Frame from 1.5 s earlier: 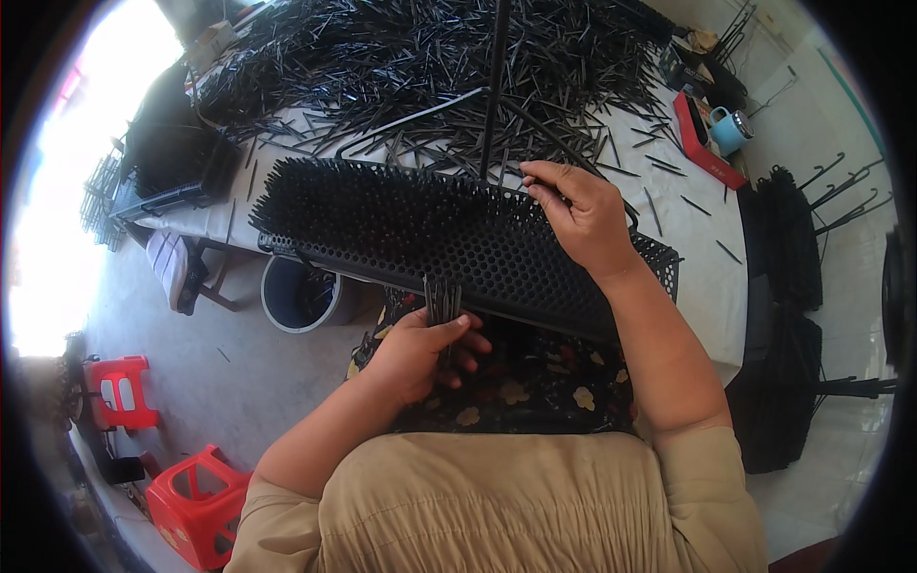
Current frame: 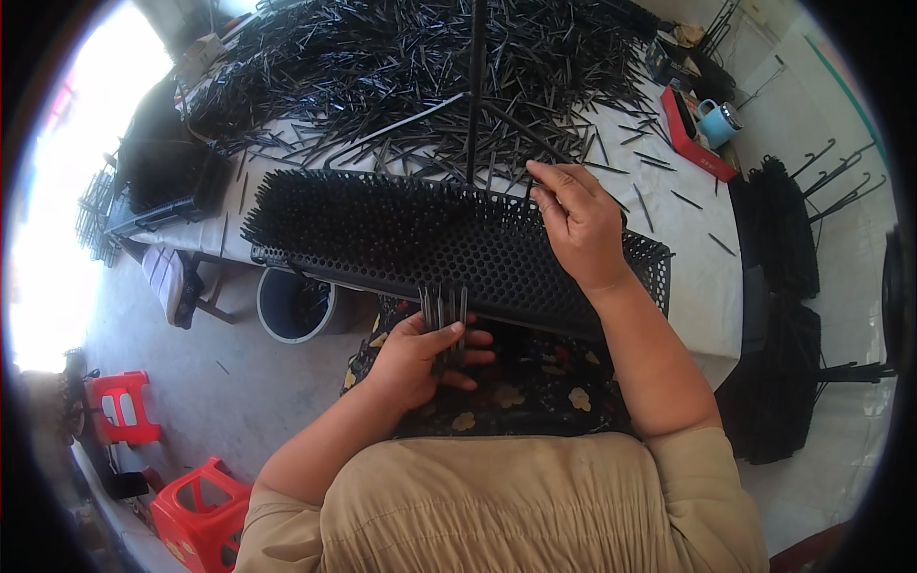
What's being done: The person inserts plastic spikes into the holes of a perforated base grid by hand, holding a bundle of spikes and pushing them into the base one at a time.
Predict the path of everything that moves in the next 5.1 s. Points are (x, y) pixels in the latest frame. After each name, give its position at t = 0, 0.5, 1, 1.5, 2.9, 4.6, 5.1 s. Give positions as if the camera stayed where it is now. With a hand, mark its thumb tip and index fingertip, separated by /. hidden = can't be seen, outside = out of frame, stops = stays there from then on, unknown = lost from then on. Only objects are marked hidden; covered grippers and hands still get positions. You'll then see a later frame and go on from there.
bundle of black plastic spikes: (443, 318) (447, 312) (462, 308) (453, 309) (469, 307) (464, 311) (488, 305)
black plastic spike: hidden hidden (485, 287) (560, 205) hidden hidden hidden
left hand: (459, 324)/(471, 318) (467, 322)/(471, 319) (488, 321)/(496, 315) (470, 319)/(482, 318) (482, 322)/(492, 316) (479, 319)/(489, 321) (504, 321)/(517, 320)
right hand: (541, 188)/(540, 176) (539, 196)/(535, 186) (494, 292)/(485, 263) (572, 202)/(576, 191) (500, 297)/(494, 267) (552, 220)/(552, 200) (523, 295)/(518, 267)

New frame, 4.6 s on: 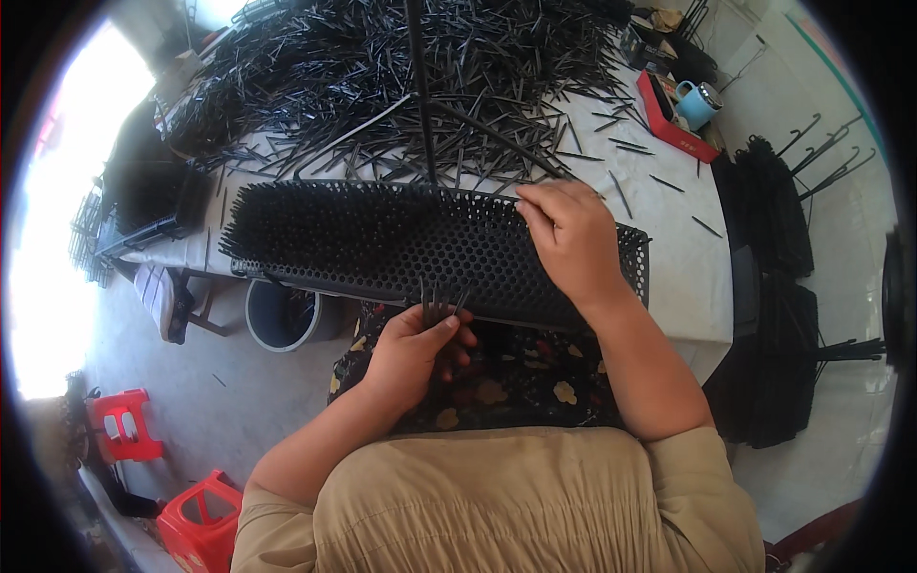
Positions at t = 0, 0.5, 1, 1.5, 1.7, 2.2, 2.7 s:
bundle of black plastic spikes: (437, 311) (459, 303) (447, 311) (443, 308) (442, 305) hidden hidden
black plastic spike: hidden (481, 287) (565, 208) hidden hidden hidden hidden
black plastic spike: hidden hidden hidden hidden hidden (464, 201) (441, 190)
left hand: (451, 318)/(463, 319) (475, 319)/(489, 317) (459, 319)/(476, 320) (454, 323)/(468, 321) (453, 319)/(469, 318) (457, 341)/(463, 325) (458, 344)/(462, 324)
right hand: (517, 214)/(516, 194) (490, 292)/(484, 264) (579, 209)/(580, 193) (542, 206)/(539, 187) (516, 237)/(517, 210) (484, 197)/(487, 179) (452, 191)/(444, 174)

